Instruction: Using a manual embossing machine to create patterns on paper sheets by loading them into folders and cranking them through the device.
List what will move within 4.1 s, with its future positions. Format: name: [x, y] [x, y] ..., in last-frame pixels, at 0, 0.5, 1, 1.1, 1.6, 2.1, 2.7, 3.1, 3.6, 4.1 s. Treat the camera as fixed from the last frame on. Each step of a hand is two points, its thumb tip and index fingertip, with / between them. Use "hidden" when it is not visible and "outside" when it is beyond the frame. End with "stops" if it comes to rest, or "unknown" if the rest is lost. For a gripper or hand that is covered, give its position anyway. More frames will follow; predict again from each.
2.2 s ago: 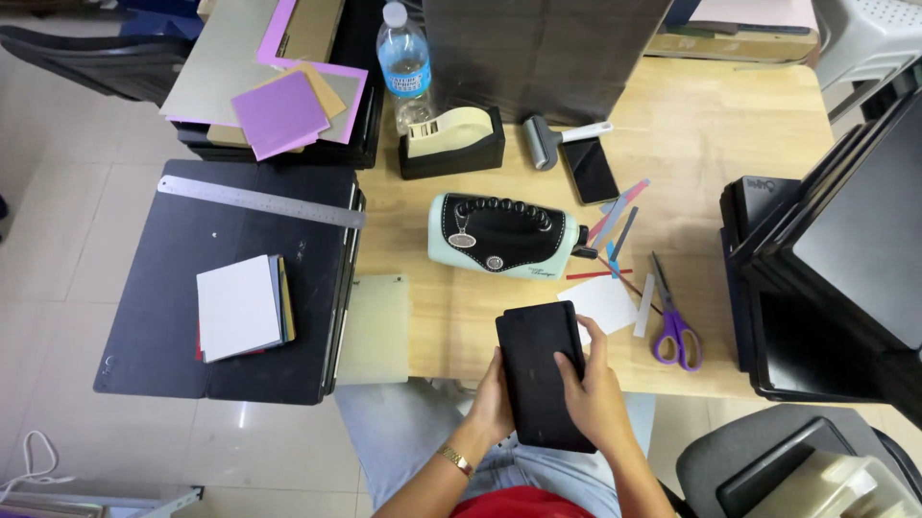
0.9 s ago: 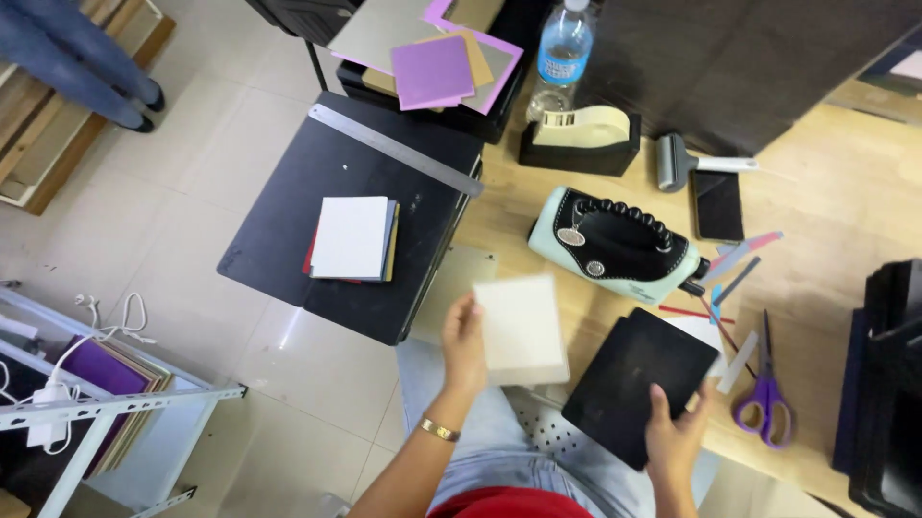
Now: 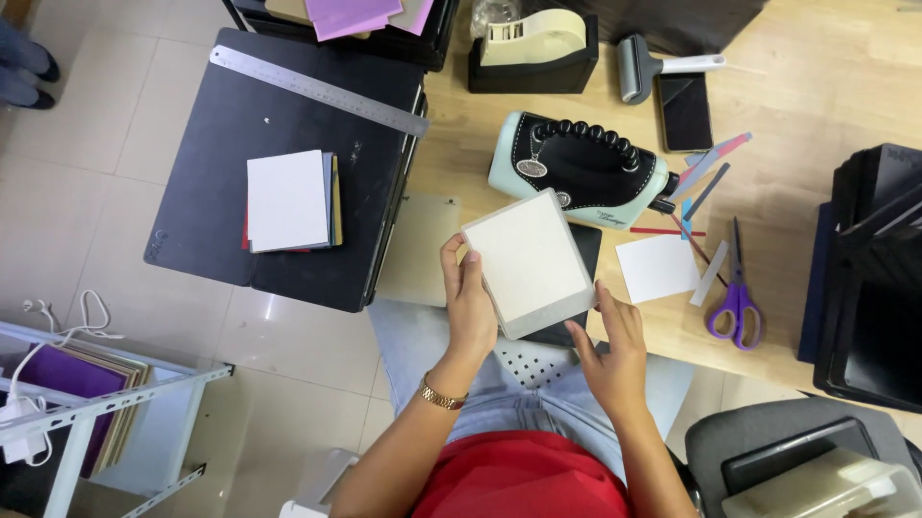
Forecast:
translucent embossing folder: [527, 263] [547, 279] [611, 324] [619, 328] [617, 307] [682, 305] [705, 314] [712, 317] [573, 337] [514, 297]
white paper card: [526, 256] [544, 271] [585, 317] [587, 320] [574, 350] [284, 208] [303, 194] [307, 193] [295, 204] [295, 204]
white paper card: [658, 268] [658, 268] [658, 268] [658, 268] [658, 268] [658, 268] [658, 268] [658, 268] [658, 268] [640, 311]
left hand: [473, 252]/[472, 235] [475, 247]/[494, 217] [558, 284]/[563, 248] [564, 294]/[570, 257] [582, 332]/[573, 270] [281, 187]/[226, 155] [347, 175]/[245, 145] [354, 189]/[276, 147] [546, 310]/[556, 301] [472, 269]/[504, 272]
right hand: [570, 323]/[600, 285] [573, 343]/[615, 297] [672, 334]/[640, 348] [687, 332]/[647, 328] [667, 297]/[665, 284] [756, 309]/[741, 319] [779, 331]/[749, 329] [783, 330]/[763, 333] [636, 320]/[618, 313] [622, 363]/[630, 332]

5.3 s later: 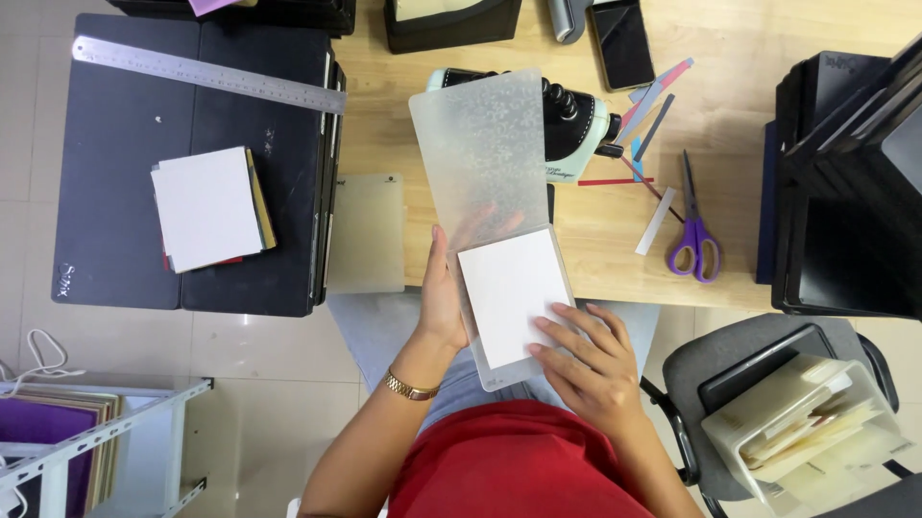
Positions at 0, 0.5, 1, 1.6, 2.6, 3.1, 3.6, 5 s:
black cutting plate: [510, 238] [510, 238] [510, 238] [510, 238] [505, 244] [382, 262] [432, 261] [433, 248]
translucent embossing folder: [498, 237] [497, 235] [508, 275] [536, 292] [602, 267] [514, 257] stops
white paper card: [516, 296] [514, 298] [513, 302] [536, 289] [600, 262] [514, 254] stops
left hand: [437, 226]/[495, 207] [432, 222]/[498, 208] [433, 221]/[507, 228] [511, 280]/[503, 244] [484, 269]/[451, 238] [371, 293]/[338, 278] [423, 288]/[392, 267] [428, 278]/[396, 256]
right hand: [542, 350]/[532, 348] [538, 356]/[529, 352] [562, 362]/[556, 350] [564, 329]/[559, 313] [621, 298]/[630, 282] [544, 274]/[553, 260] [546, 269]/[555, 253] [552, 280]/[557, 258]

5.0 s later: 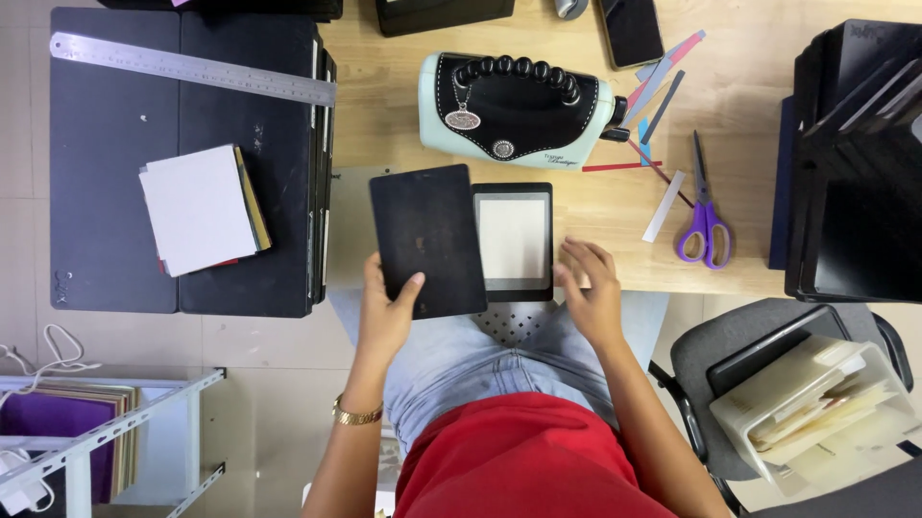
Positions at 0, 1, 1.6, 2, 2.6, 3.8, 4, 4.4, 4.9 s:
black cutting plate: [428, 242] [512, 241] [528, 265] [538, 260] [528, 261] [495, 214] [494, 206] [493, 205] [493, 225]
black cutting plate: [513, 242] hidden hidden [538, 264] [529, 258] hidden hidden hidden hidden
mint and black embossing machine: [514, 111] [514, 111] [514, 111] [514, 111] [514, 111] [514, 111] [514, 111] [514, 111] [510, 138]
left hand: [426, 271]/[393, 248] [505, 269]/[467, 231] [512, 292]/[485, 241] [519, 270]/[514, 254] [510, 259]/[498, 252] [495, 219]/[475, 191] [497, 208]/[478, 181] [499, 203]/[483, 174] [493, 217]/[479, 192]
right hand: [554, 269]/[559, 246] [548, 268]/[561, 268] [536, 306]/[537, 292] [538, 277]/[555, 249] [533, 260]/[553, 257] [499, 208]/[513, 187] [500, 190]/[525, 179] [531, 111]/[571, 64] [530, 105]/[551, 124]

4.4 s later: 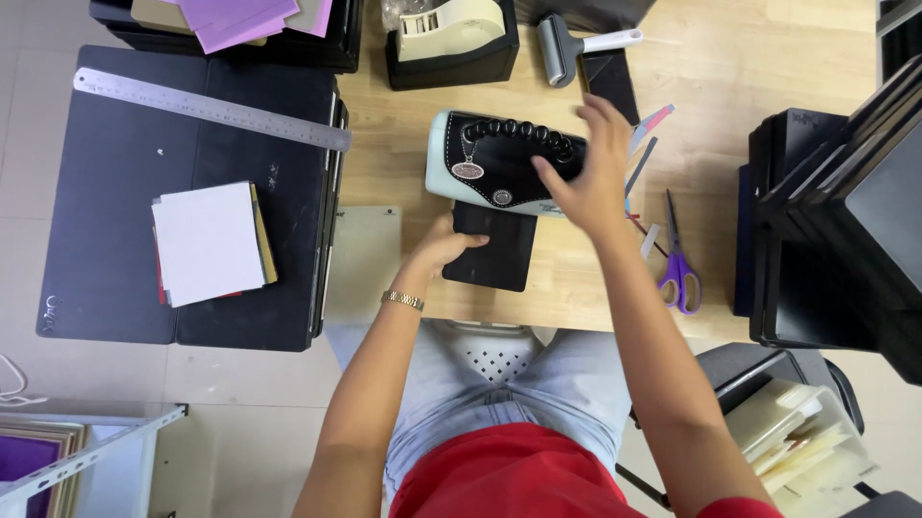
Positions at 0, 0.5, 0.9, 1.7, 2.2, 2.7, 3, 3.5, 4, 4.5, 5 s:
black cutting plate: [491, 245] [490, 263] [497, 297] [544, 292] stops
mint and black embossing machine: [510, 163] [510, 185] [511, 217] stops
left hand: [497, 243]/[481, 215] [490, 256]/[476, 232] [499, 284]/[482, 254] [574, 187]/[549, 201] [563, 189]/[538, 218] [559, 188]/[541, 216] [558, 190]/[542, 217] [560, 187]/[546, 212] [564, 189]/[552, 209] [483, 193]/[499, 187] [584, 195]/[553, 205]
right hand: [531, 163]/[568, 126] [528, 157]/[547, 175] [532, 196]/[529, 186] [606, 297]/[605, 276] [592, 238]/[589, 218] [627, 187]/[622, 176] [598, 295]/[600, 290] [597, 234]/[595, 215] [643, 179]/[635, 172] [625, 170]/[624, 171] [617, 168]/[616, 176]

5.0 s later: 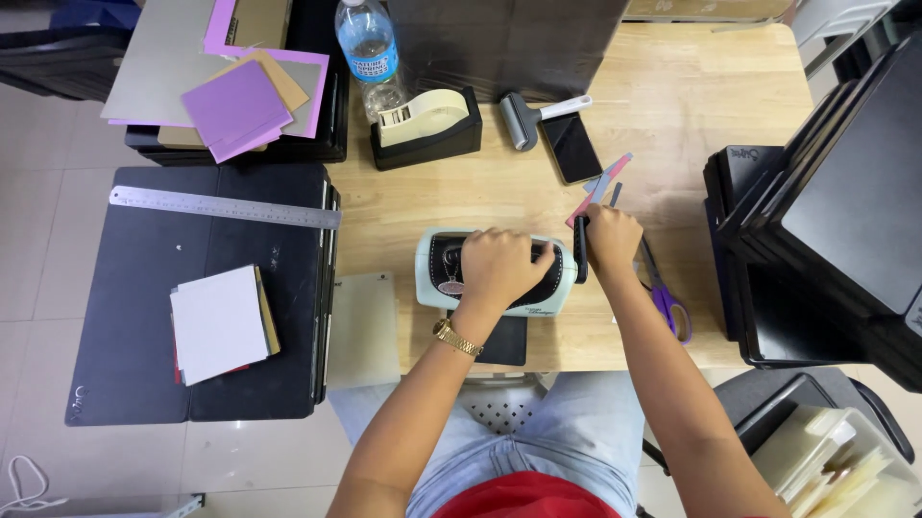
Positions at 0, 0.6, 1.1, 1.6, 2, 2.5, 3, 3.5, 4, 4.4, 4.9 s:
right hand: [586, 214]/[586, 221] [620, 257]/[621, 255] [609, 324]/[613, 320] [587, 327]/[590, 327] [593, 238]/[593, 242] [619, 230]/[617, 231] [617, 314]/[616, 309] [589, 343]/[592, 339] [578, 305]/[582, 305] [616, 252]/[617, 249] [593, 353]/[596, 348]

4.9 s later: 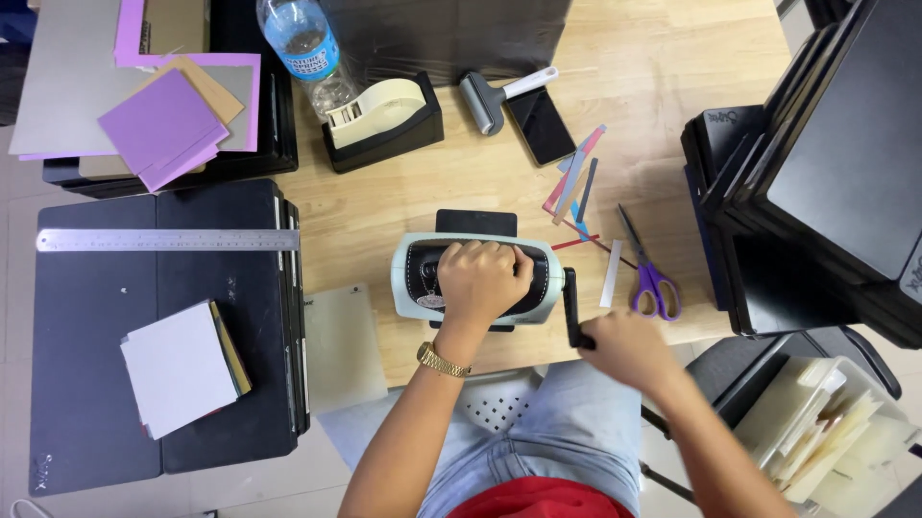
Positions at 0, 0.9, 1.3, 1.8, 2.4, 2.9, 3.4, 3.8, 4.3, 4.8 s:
right hand: [584, 342]/[587, 335] [598, 253]/[601, 244] [572, 328]/[580, 327] [569, 254]/[561, 242] [584, 221]/[573, 212] [613, 271]/[599, 253] [602, 309]/[592, 297] [563, 319]/[574, 317] [562, 314]/[564, 307] [568, 273]/[565, 270]

